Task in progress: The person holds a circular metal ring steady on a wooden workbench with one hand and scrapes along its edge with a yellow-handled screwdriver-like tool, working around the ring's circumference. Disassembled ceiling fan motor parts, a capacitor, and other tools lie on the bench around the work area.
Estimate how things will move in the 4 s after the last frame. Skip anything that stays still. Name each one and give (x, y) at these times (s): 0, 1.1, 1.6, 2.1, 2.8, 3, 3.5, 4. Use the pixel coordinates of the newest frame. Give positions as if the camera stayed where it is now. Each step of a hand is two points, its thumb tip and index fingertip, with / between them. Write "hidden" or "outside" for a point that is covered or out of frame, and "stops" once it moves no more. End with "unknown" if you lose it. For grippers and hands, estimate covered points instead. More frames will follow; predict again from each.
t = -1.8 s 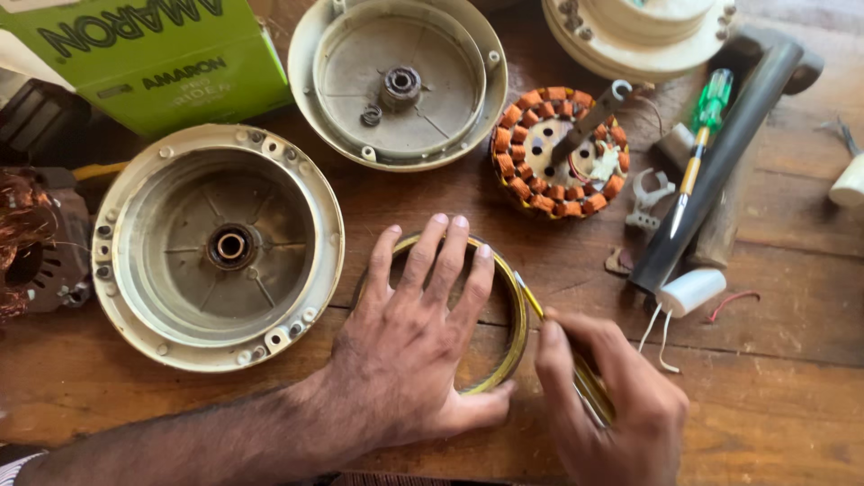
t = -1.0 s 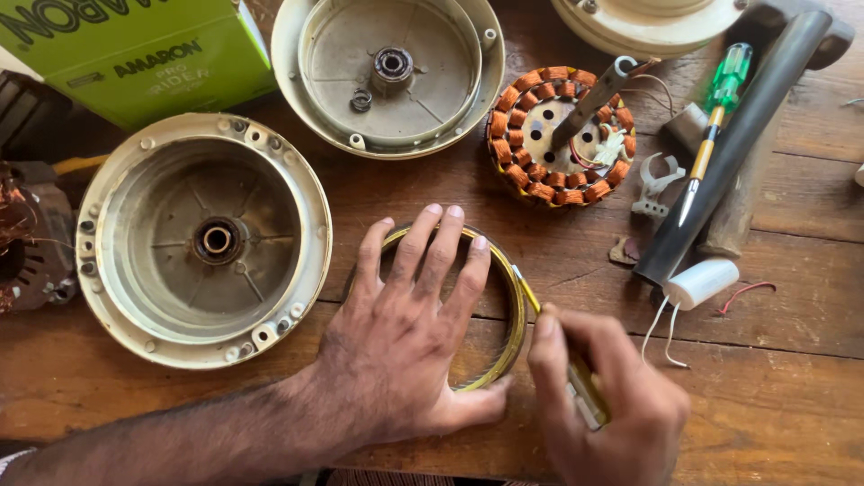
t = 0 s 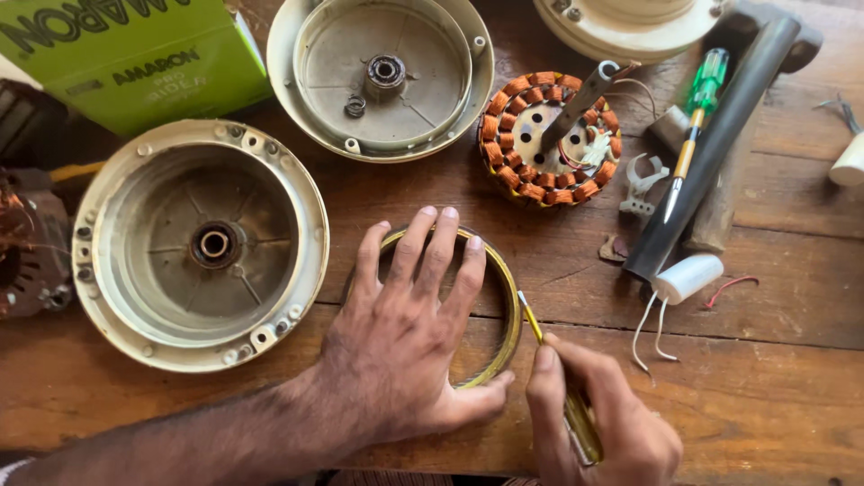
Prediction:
yellowish metal rotor ring: (433, 311) (435, 255) (425, 242) (428, 249) (420, 272) stops
yellow-handled screwdriver: (564, 385) (550, 280) (562, 265) (596, 294) (645, 200) (627, 178) (606, 136) (590, 306)
copper-wound stator with shaft: (549, 139) (549, 139) (549, 139) (549, 139) (549, 139) (547, 143) (543, 102) (546, 103)
left hand: (504, 383)/(468, 245) (500, 333)/(459, 193) (492, 317)/(448, 179) (505, 314)/(451, 182) (494, 338)/(449, 203) (496, 338)/(451, 203) (495, 335)/(451, 201) (497, 338)/(463, 199)
right hand: (550, 329)/(559, 320) (525, 261)/(536, 259) (531, 245)/(540, 237) (556, 258)/(562, 257) (561, 245)/(607, 185) (557, 223)/(591, 171) (547, 173)/(574, 131) (568, 326)/(564, 295)

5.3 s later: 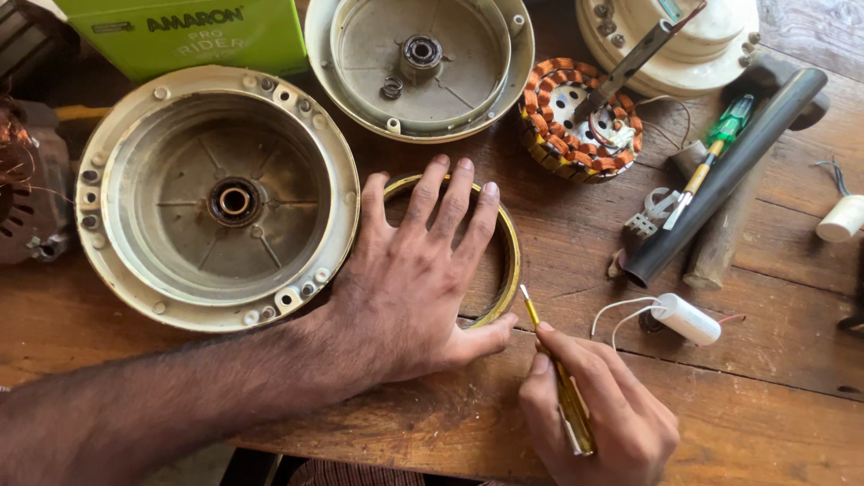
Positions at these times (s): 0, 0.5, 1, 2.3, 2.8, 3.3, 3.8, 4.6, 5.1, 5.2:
yellowish metal rotor ring: (437, 254) (440, 253) (439, 252) (437, 253) (438, 254) (437, 253) (436, 252) (441, 283) (444, 302) (445, 302)
yellow-handled screwdriver: (559, 374) (555, 360) (560, 369) (547, 370) (551, 351) (556, 395) (544, 386) (614, 379) (618, 408) (616, 408)
left hand: (508, 325)/(482, 187) (508, 325)/(482, 186) (511, 326)/(483, 185) (507, 326)/(479, 187) (507, 329)/(482, 188) (503, 329)/(480, 187) (508, 326)/(477, 184) (495, 368)/(497, 225) (500, 390)/(512, 254) (504, 390)/(511, 253)
right hand: (546, 356)/(551, 328) (546, 349)/(549, 316) (546, 343)/(546, 319) (529, 341)/(533, 315) (530, 338)/(537, 311) (543, 352)/(535, 334) (528, 358)/(533, 337) (614, 364)/(609, 343) (634, 413)/(620, 416) (631, 409)/(616, 423)

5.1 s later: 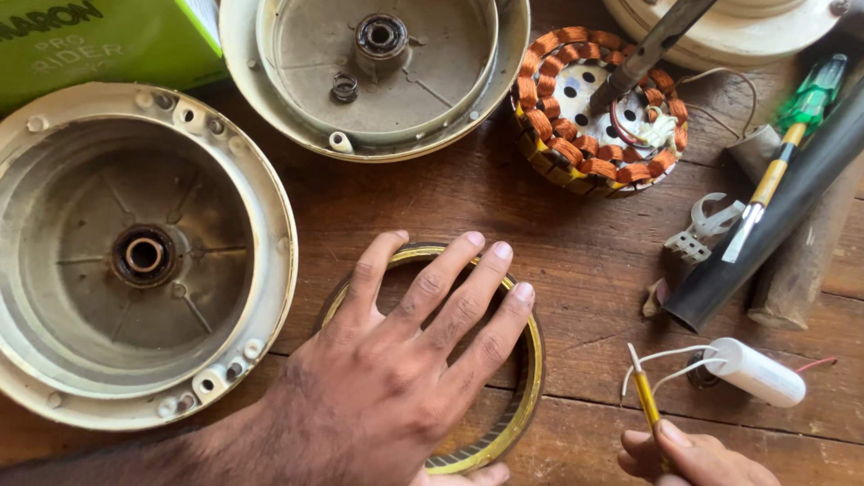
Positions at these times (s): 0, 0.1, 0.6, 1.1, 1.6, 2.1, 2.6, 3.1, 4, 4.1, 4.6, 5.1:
yellow-handled screwdriver: (660, 435) (657, 432) (636, 426) (612, 464) (596, 464) outside (586, 461) (616, 439) (603, 441) (610, 447) (605, 445) (599, 466)
left hand: (505, 472)/(513, 295) (510, 472)/(512, 294) outside/(521, 311) (504, 466)/(504, 268) (524, 464)/(496, 266) (523, 462)/(495, 265) (524, 462)/(496, 262) (518, 461)/(494, 266) (521, 468)/(492, 265) (516, 460)/(494, 265) (514, 460)/(493, 266) (521, 468)/(494, 265)
right hand: (680, 443)/(662, 442) (675, 436)/(657, 449) (656, 457)/(659, 426) (588, 430)/(594, 398) (572, 422)/(580, 404) (561, 423)/(571, 405) (558, 413)/(568, 392) (586, 410)/(586, 389) (571, 401)/(572, 375) (581, 399)/(583, 378) (584, 391)/(588, 372) (572, 402)/(573, 378)

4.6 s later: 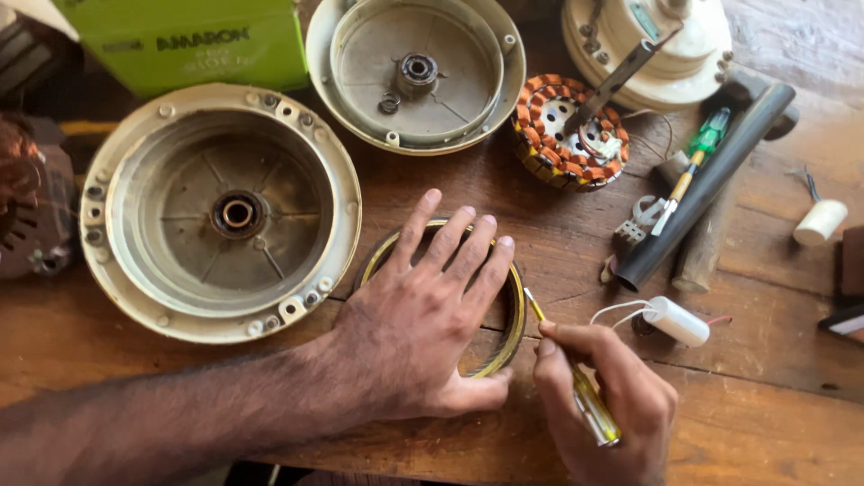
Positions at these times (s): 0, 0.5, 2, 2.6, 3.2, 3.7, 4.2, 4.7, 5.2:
yellow-handled screwdriver: (574, 371) (570, 381) (572, 339) (567, 332) (563, 325) (579, 364) (572, 398) (560, 372) (567, 381)
right hand: (559, 333)/(561, 321) (551, 337)/(551, 321) (551, 321)/(551, 308) (541, 322)/(545, 307) (538, 321)/(540, 304) (555, 333)/(557, 325) (556, 356)/(555, 337) (539, 351)/(543, 332) (543, 352)/(547, 349)

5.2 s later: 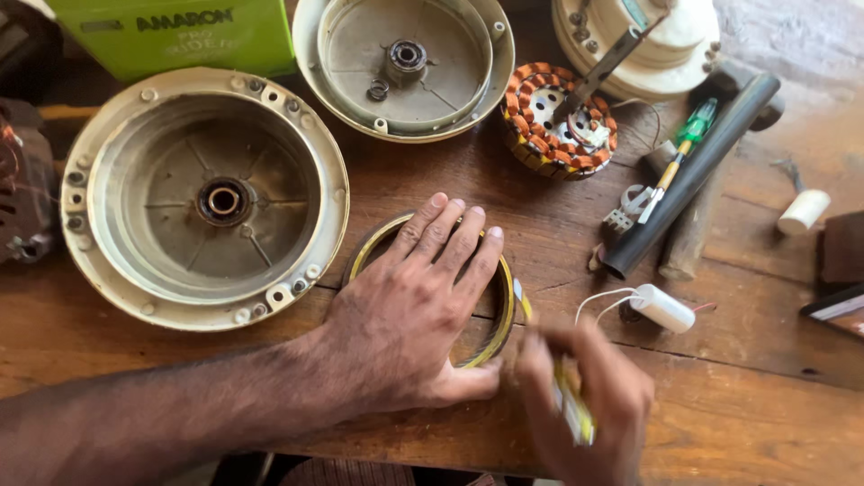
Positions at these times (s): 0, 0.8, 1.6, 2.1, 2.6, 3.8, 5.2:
yellow-handled screwdriver: (555, 367) (602, 390) (588, 397) (607, 369) (573, 391) (555, 416) (551, 414)
left hand: (502, 371)/(484, 228) (501, 371)/(486, 228) (506, 370)/(483, 239) (476, 394)/(525, 261) (501, 377)/(481, 225) (511, 384)/(486, 226) (503, 377)/(484, 224)
right hand: (532, 339)/(536, 336) (593, 368)/(594, 355) (592, 397)/(571, 409) (594, 364)/(616, 342) (566, 363)/(560, 342) (549, 382)/(551, 365) (546, 385)/(544, 368)

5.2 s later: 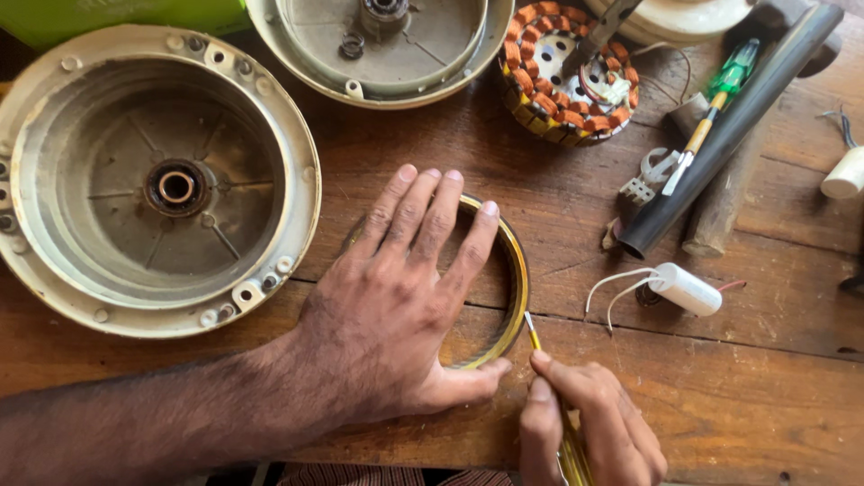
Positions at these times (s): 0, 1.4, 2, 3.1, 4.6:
yellow-handled screwdriver: (559, 408) (544, 360) (557, 385) (559, 384) (567, 384)
left hand: (505, 370)/(481, 201) (486, 368)/(477, 201) (485, 365)/(476, 200) (484, 363)/(476, 200) (490, 369)/(488, 207)
right hand: (553, 375)/(551, 358) (522, 324)/(531, 302) (542, 345)/(544, 328) (543, 347)/(558, 328) (541, 354)/(566, 356)

